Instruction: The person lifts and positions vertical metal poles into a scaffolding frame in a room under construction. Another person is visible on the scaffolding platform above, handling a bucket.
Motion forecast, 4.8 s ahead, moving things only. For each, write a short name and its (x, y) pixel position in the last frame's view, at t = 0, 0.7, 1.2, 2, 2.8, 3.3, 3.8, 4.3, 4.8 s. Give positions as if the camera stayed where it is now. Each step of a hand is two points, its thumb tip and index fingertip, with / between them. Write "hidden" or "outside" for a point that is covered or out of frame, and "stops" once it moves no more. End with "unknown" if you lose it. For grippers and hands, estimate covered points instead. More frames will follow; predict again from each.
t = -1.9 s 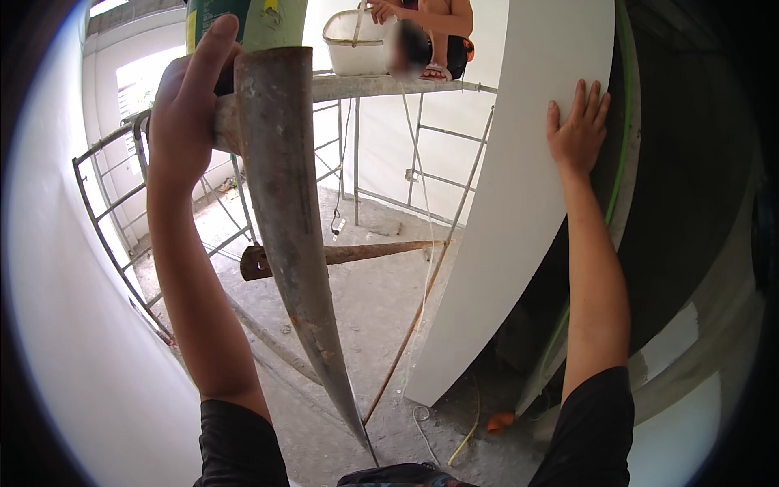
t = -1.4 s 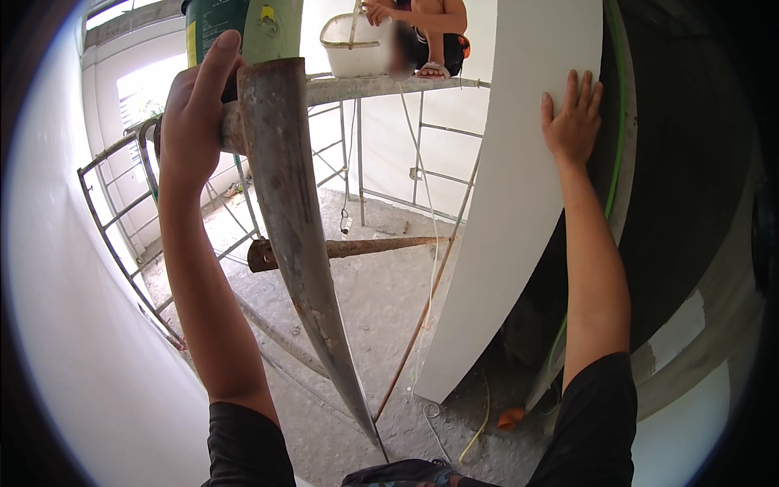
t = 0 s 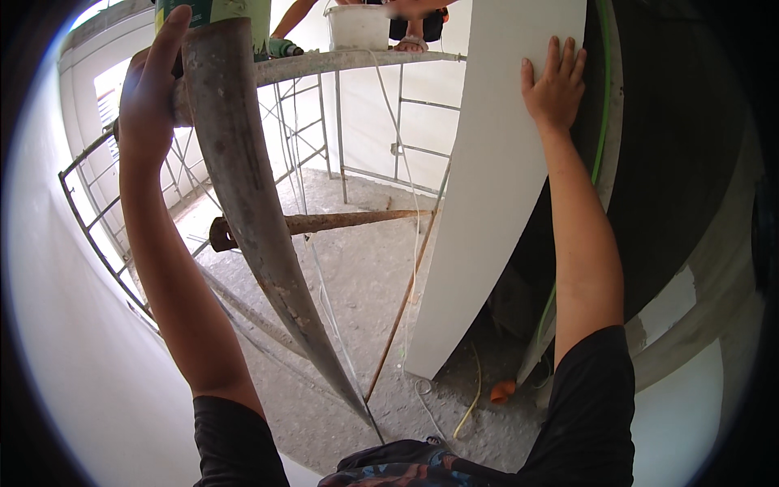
left hand: (166, 69)/(167, 24) (180, 71)/(183, 16) (187, 70)/(187, 14) (189, 78)/(189, 20) (200, 57)/(210, 31) (147, 6)/(209, 6) outside/(247, 10) outside/(233, 12) outside/(229, 19)
right hand: (528, 60)/(555, 39) (528, 60)/(555, 38) (529, 61)/(556, 39) (528, 60)/(556, 40) (530, 59)/(559, 43) outside/(202, 18) (188, 15)/(159, 51) (179, 18)/(150, 53) (182, 21)/(156, 57)

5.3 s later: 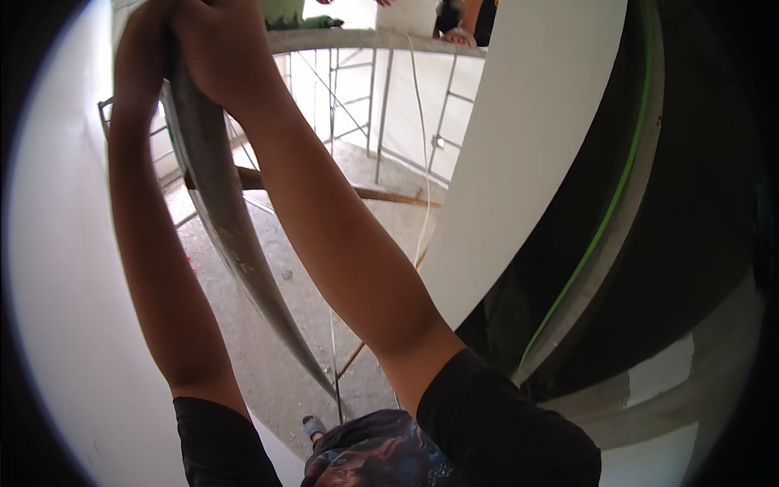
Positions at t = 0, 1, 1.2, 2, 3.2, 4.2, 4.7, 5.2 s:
left hand: (164, 17)/(190, 15) outside outside outside unknown
right hand: (185, 8)/(166, 26) (185, 10)/(161, 32) (183, 14)/(162, 35) (188, 8)/(166, 29) (168, 7)/(160, 41) (181, 3)/(167, 34) (188, 1)/(171, 22) (187, 4)/(169, 27)

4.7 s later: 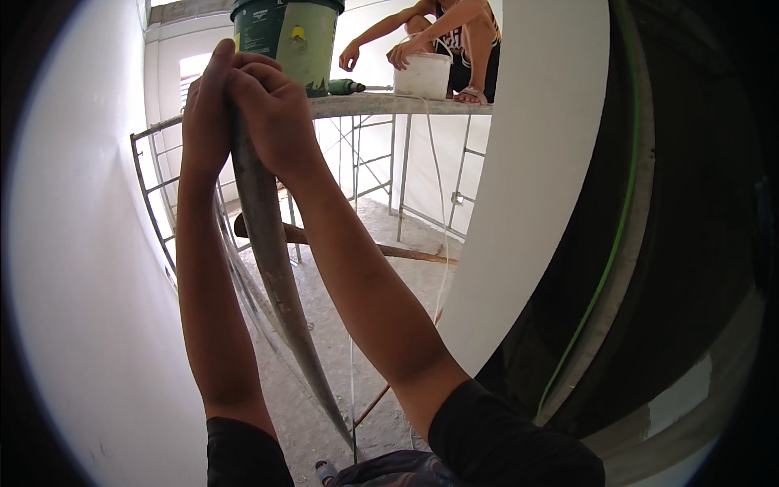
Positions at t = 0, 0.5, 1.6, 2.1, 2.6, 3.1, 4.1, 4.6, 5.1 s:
left hand: (220, 51)/(266, 68) (223, 48)/(265, 66) (225, 48)/(264, 66) (223, 48)/(265, 65) (227, 50)/(262, 68) (217, 54)/(258, 66) (226, 56)/(260, 64) (258, 25)/(291, 52) (302, 21)/(315, 51)
right hand: (234, 73)/(217, 89) (232, 76)/(217, 93) (234, 74)/(218, 90) (234, 73)/(218, 89) (234, 73)/(218, 89) (231, 73)/(215, 87) (233, 73)/(216, 85) (265, 56)/(247, 53) (312, 40)/(293, 37)

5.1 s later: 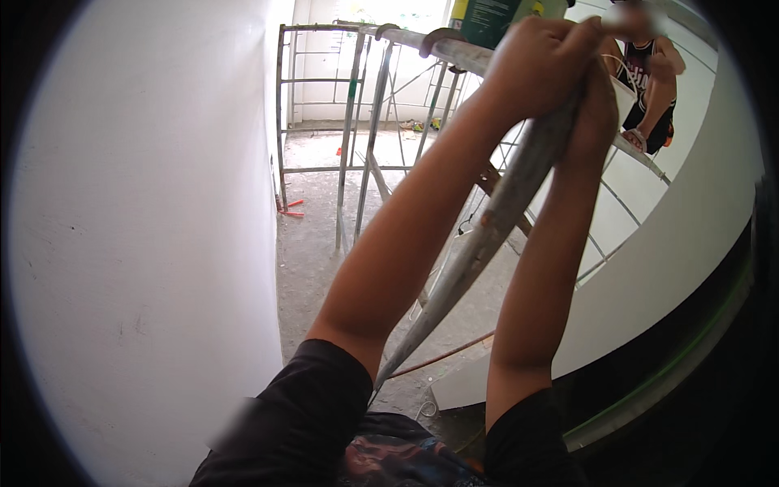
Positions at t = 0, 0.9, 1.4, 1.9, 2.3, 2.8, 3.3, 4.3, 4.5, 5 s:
left hand: (598, 35)/(583, 61) (567, 48)/(568, 60) (575, 49)/(568, 64) (572, 48)/(570, 59) (578, 55)/(574, 64) (582, 52)/(574, 62) (583, 52)/(575, 64) (581, 42)/(574, 68) (585, 46)/(576, 71) (594, 63)/(578, 75)
right hand: (592, 54)/(567, 33) (555, 61)/(533, 42) (561, 61)/(537, 43) (558, 60)/(535, 40) (563, 64)/(541, 47) (567, 64)/(544, 44) (568, 63)/(545, 43) (570, 61)/(544, 44) (577, 63)/(551, 44) (584, 65)/(557, 47)

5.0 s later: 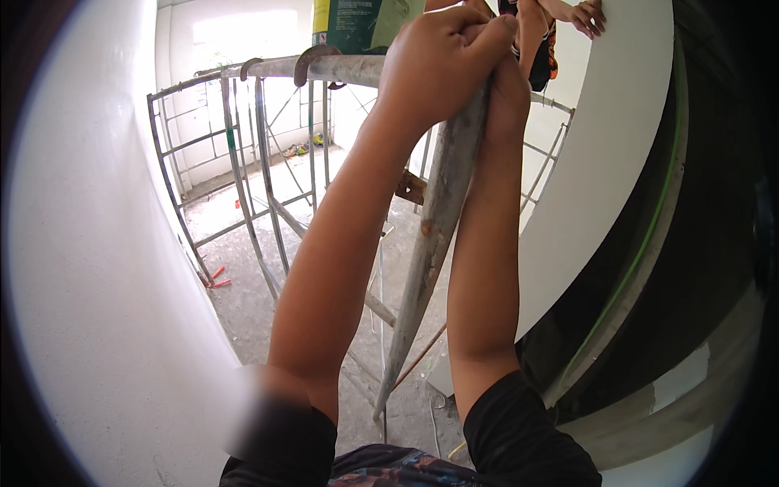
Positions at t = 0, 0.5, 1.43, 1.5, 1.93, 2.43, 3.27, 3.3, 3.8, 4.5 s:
left hand: (513, 28)/(492, 42) (507, 14)/(490, 37) (470, 15)/(469, 30) (466, 13)/(466, 31) (460, 10)/(463, 33) (486, 6)/(482, 38) (494, 21)/(481, 33) (495, 22)/(480, 34) (476, 14)/(467, 31) (450, 9)/(438, 65)
right hand: (497, 32)/(469, 22) (501, 36)/(469, 21) (469, 32)/(444, 25) (468, 31)/(442, 30) (459, 30)/(436, 39) (453, 19)/(421, 9) (477, 36)/(450, 24) (477, 36)/(449, 25) (474, 32)/(448, 37) (563, 79)/(558, 106)

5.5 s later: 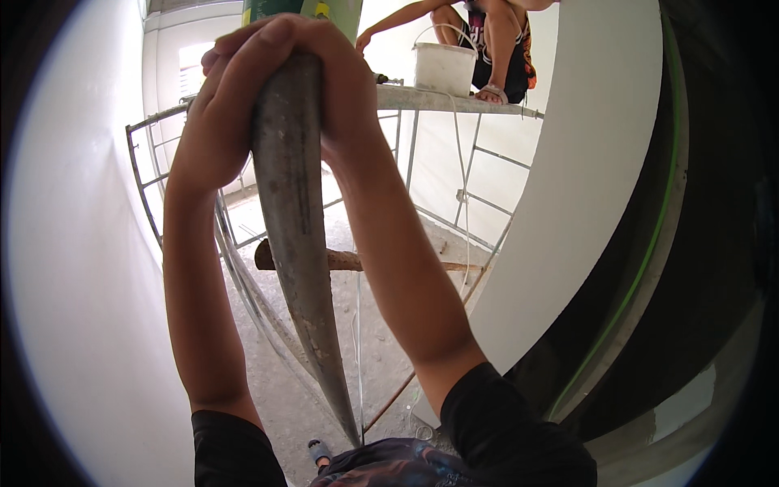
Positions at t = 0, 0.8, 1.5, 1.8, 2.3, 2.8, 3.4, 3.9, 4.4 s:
left hand: (261, 30)/(287, 36) (276, 33)/(309, 57) (296, 47)/(325, 68) (292, 62)/(315, 66) (289, 50)/(317, 65) (274, 52)/(309, 57) (271, 53)/(306, 55) (272, 60)/(307, 58) (276, 51)/(312, 55)
right hand: (296, 22)/(242, 44) (365, 21)/(264, 48) (350, 22)/(258, 43) (336, 25)/(252, 51) (340, 28)/(260, 47) (348, 28)/(265, 44) (344, 27)/(258, 49) (345, 30)/(266, 46) (345, 26)/(253, 49)

